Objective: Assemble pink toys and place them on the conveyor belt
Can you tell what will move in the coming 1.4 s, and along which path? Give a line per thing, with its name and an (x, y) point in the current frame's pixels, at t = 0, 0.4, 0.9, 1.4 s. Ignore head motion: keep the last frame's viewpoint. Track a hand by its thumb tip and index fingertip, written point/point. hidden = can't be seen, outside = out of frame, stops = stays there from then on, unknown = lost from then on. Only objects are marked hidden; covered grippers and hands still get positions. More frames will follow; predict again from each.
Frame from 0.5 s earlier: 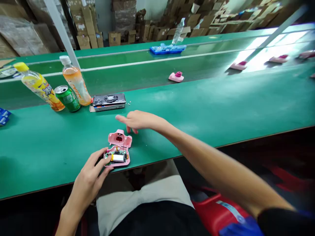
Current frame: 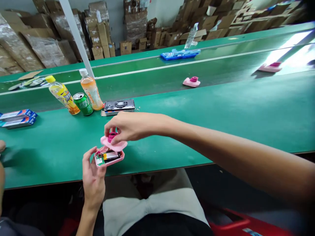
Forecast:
pink toy camera body with circuit board: (109, 157) (114, 150) (109, 148) (116, 142)
pink toy camera front cover with lens: (113, 141) (112, 140) (107, 139) (112, 132)
left hand: (104, 162)/(96, 148) (96, 146)/(101, 134) (97, 146)/(97, 139) (100, 138)/(104, 131)
right hand: (113, 143)/(110, 140) (112, 141)/(101, 140) (106, 137)/(107, 138) (115, 138)/(116, 135)

